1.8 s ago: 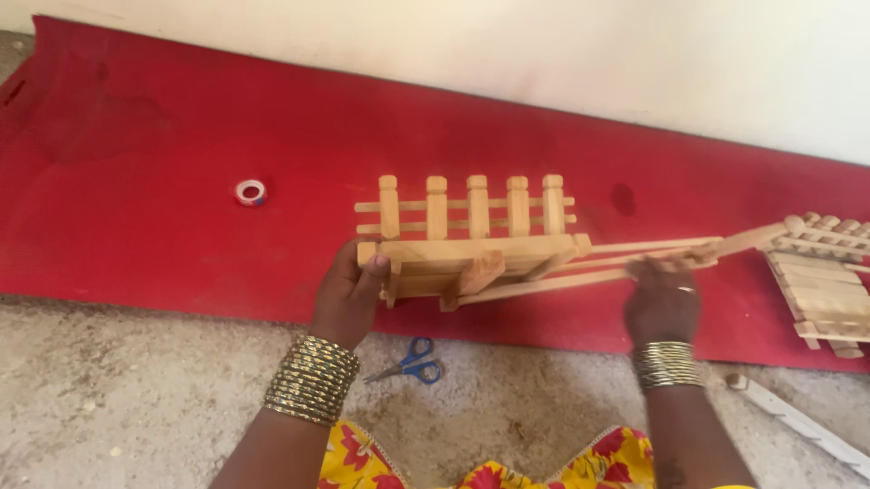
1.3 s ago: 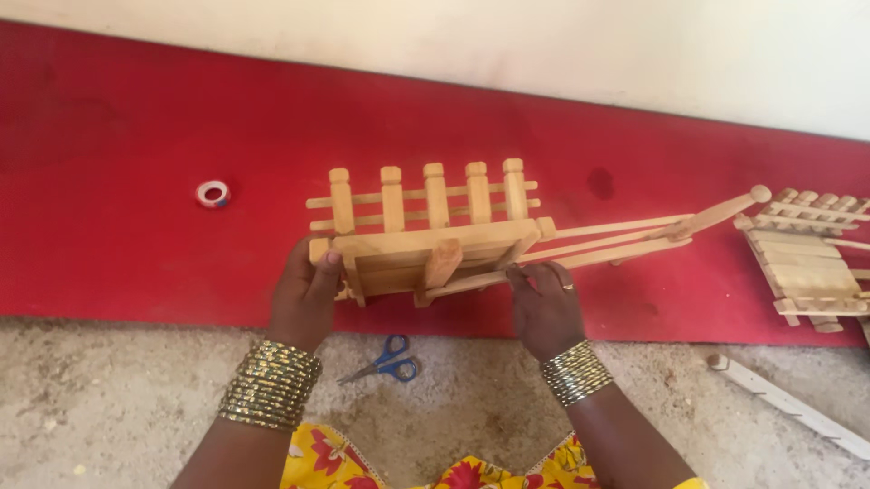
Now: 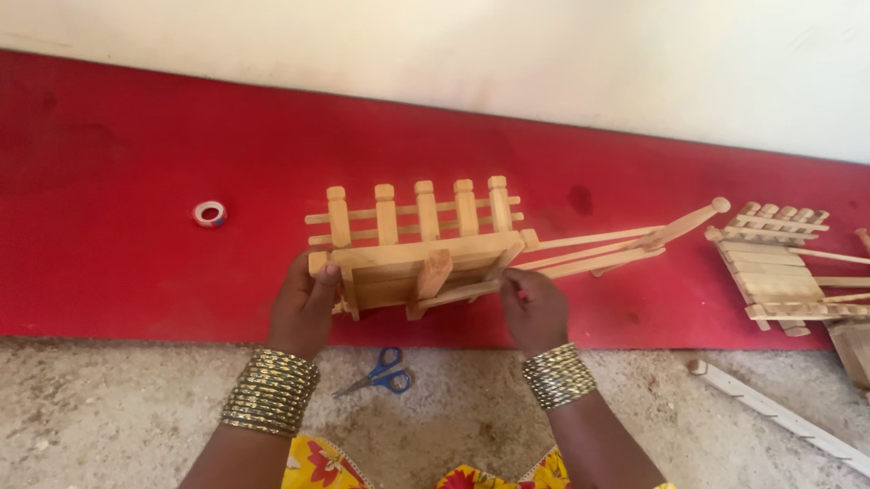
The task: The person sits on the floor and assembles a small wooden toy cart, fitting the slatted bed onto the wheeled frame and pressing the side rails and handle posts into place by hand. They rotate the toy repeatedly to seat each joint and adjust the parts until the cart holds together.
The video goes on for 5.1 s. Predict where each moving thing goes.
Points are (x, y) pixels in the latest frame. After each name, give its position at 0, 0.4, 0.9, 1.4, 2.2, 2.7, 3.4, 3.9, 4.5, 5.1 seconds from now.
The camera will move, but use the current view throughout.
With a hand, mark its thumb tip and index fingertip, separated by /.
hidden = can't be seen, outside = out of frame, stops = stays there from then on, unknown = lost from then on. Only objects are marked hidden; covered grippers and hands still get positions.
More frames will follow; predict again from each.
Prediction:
wooden toy cart: (427, 257) (432, 254) (438, 254) (435, 255) (435, 254) (435, 247) (434, 253) (419, 254) (402, 261) (400, 264)
small piece of sandpaper: (504, 278) (503, 273) (534, 238) (530, 238) hidden hidden hidden (470, 286) hidden hidden
left hand: (331, 264)/(339, 260) (335, 264)/(341, 255) (340, 263)/(344, 252) (336, 264)/(340, 254) (338, 264)/(340, 251) (344, 253)/(332, 240) (347, 260)/(338, 248) (327, 262)/(321, 251) (308, 274)/(299, 261) (334, 287)/(303, 257)
right hand: (504, 278)/(505, 269) (503, 277)/(504, 275) (536, 262)/(533, 241) (532, 257)/(528, 235) (502, 277)/(495, 271) (504, 273)/(496, 268) (484, 300)/(476, 288) (475, 301)/(470, 288) (513, 292)/(506, 274) (489, 299)/(484, 283)

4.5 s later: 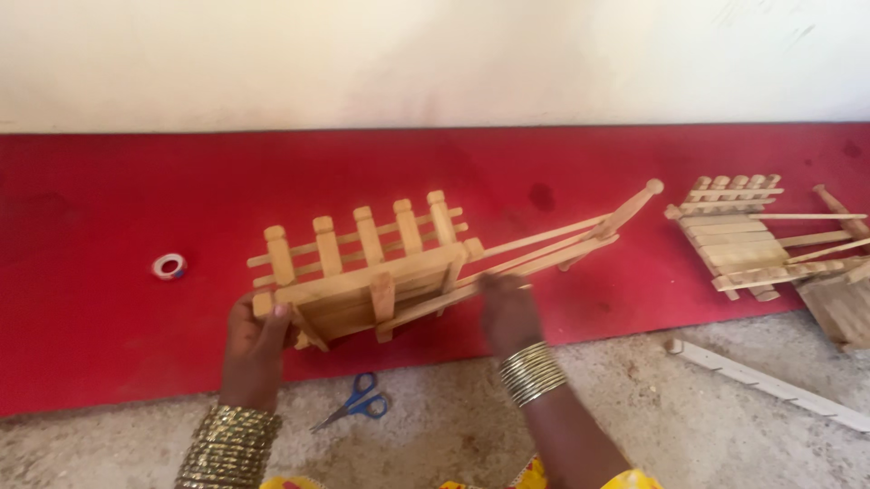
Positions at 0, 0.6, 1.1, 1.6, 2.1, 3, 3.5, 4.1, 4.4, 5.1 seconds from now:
wooden toy cart: (378, 280) (376, 283) (409, 272) (386, 271) (380, 271) (385, 269) (383, 268) (385, 266) (391, 265) (407, 256)
small piece of sandpaper: hidden hidden hidden (433, 314) (426, 297) (436, 277) (425, 277) (439, 266) (429, 283) (431, 274)
left hand: (284, 306)/(275, 294) (312, 316)/(279, 290) (354, 311)/(348, 305) (334, 291)/(342, 294) (347, 307)/(338, 305) (350, 311)/(335, 301) (348, 310)/(331, 298) (351, 307)/(338, 294) (359, 302)/(340, 289) (383, 291)/(364, 284)
right hand: (494, 293)/(486, 277) (472, 303)/(465, 289) (512, 275)/(508, 266) (446, 317)/(433, 305) (440, 304)/(424, 295) (445, 291)/(433, 280) (438, 287)/(424, 275) (447, 279)/(435, 269) (431, 289)/(425, 282) (443, 287)/(435, 276)

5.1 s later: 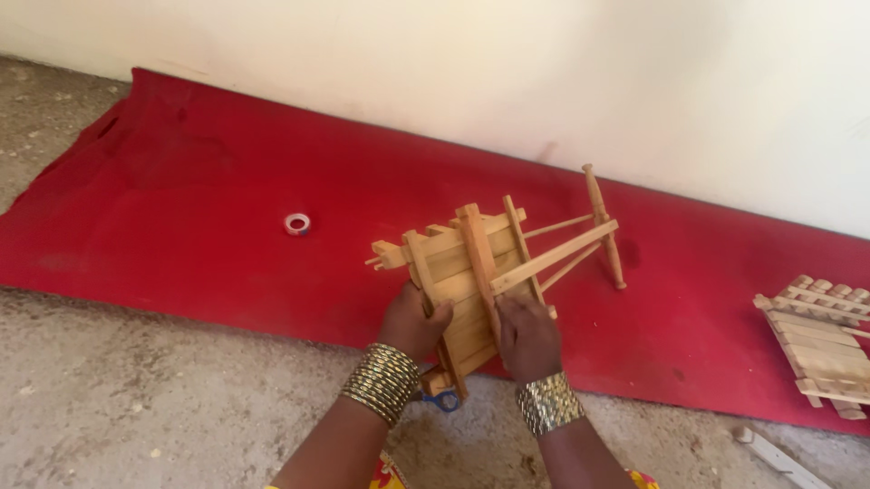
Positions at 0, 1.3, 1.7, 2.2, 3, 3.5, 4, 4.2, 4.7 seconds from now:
wooden toy cart: (481, 276) (487, 270) (487, 278) (499, 274) (484, 281) (470, 282) stops
small piece of sandpaper: (498, 299) hidden (491, 208) (515, 288) (506, 318) (500, 337) (495, 346) (512, 335) (526, 341)
left hand: (452, 302)/(433, 291) (474, 296)/(451, 288) (477, 299)/(454, 290) (483, 301)/(464, 280) (452, 307)/(435, 289) (432, 309)/(413, 291) (435, 307)/(421, 285) stops
right hand: (506, 314)/(500, 302) (503, 284)/(503, 277) (493, 243)/(492, 237) (511, 310)/(509, 292) (518, 353)/(513, 339) (506, 348)/(504, 336) (502, 360)/(493, 348) (519, 343)/(512, 333) (534, 348)/(523, 338)

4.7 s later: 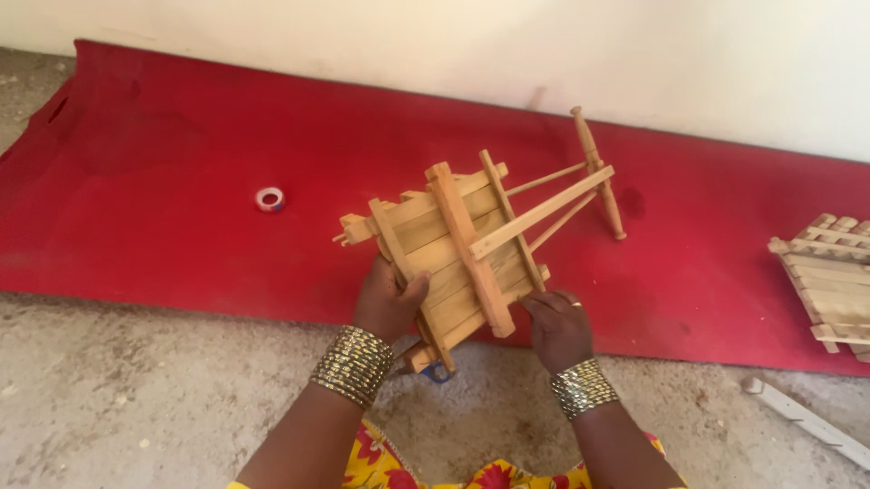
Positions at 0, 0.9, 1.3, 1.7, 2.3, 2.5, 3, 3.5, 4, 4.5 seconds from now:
wooden toy cart: (468, 244) (473, 247) (468, 247) (466, 245) (473, 241) (477, 248) (493, 228) (507, 220) (504, 215) (502, 239)
small piece of sandpaper: (527, 302) hidden hidden hidden (461, 267) (458, 261) (449, 249) (463, 235) (476, 222) (478, 271)
left hand: (429, 275)/(414, 256) (439, 288)/(427, 258) (433, 289)/(422, 254) (429, 280)/(418, 246) (433, 277)/(432, 252) (437, 282)/(440, 268) (452, 289)/(457, 274) (464, 293)/(466, 280) (465, 291)/(468, 272) (465, 286)/(462, 269)
right hand: (536, 309)/(525, 299) (513, 296)/(507, 288) (508, 294)/(500, 286) (503, 300)/(497, 288) (471, 284)/(460, 267) (446, 307)/(440, 290) (453, 264)/(446, 254) (466, 238)/(458, 226) (483, 237)/(474, 226) (482, 295)/(475, 268)

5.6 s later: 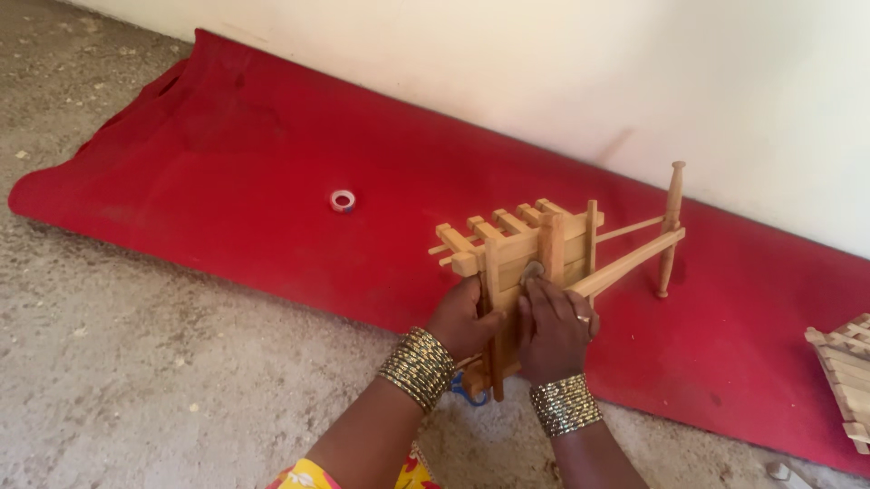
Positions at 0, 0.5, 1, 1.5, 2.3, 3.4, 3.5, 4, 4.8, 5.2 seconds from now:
small piece of sandpaper: (531, 273) (530, 319) (545, 228) (547, 287) hidden hidden hidden (545, 277) (565, 262) (559, 257)
right hand: (524, 298)/(529, 280) (519, 334)/(521, 315) (543, 249)/(542, 232) (546, 305)/(544, 283) (543, 324)/(549, 299) (544, 346)/(542, 335) (535, 319)/(536, 314) (550, 278)/(552, 276) (568, 265)/(573, 260) (556, 269)/(560, 255)

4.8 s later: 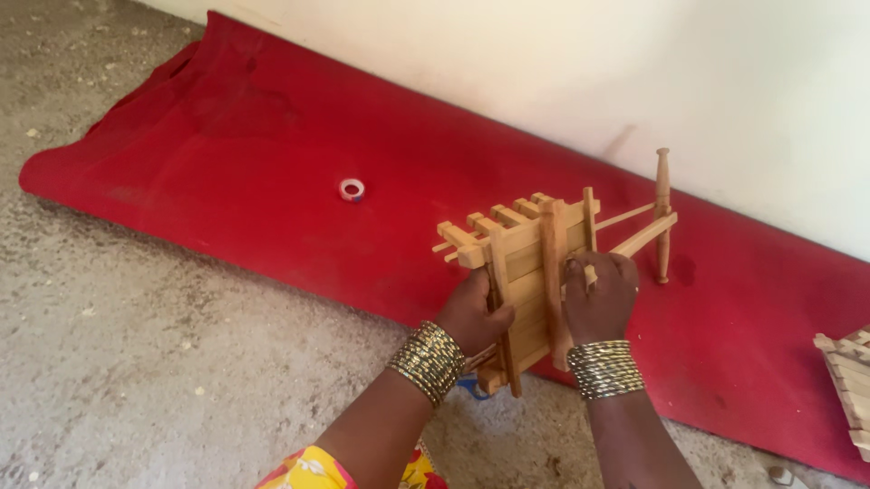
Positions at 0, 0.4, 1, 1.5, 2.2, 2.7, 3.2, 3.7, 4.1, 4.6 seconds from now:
wooden toy cart: (546, 272) (545, 272) (552, 270) (556, 271) (551, 271) (556, 256) (551, 270) stops
small piece of sandpaper: (572, 259) (567, 255) (571, 277) (572, 279) hidden hidden hidden hidden hidden hidden
left hand: (514, 308)/(506, 277) (515, 309)/(505, 278) (520, 307)/(508, 275) (524, 310)/(513, 279) (525, 307)/(514, 273) (520, 312)/(520, 279) (513, 308)/(528, 274) (519, 276)/(521, 288) (517, 274)/(520, 265) (519, 275)/(524, 268)
right hand: (575, 263)/(581, 259) (563, 267)/(567, 253) (568, 290)/(572, 277) (577, 303)/(575, 289) (574, 249)/(569, 243) (527, 271)/(516, 260) (527, 352)/(517, 334) (537, 329)/(532, 316) (537, 351)/(528, 337) (540, 356)/(533, 347)

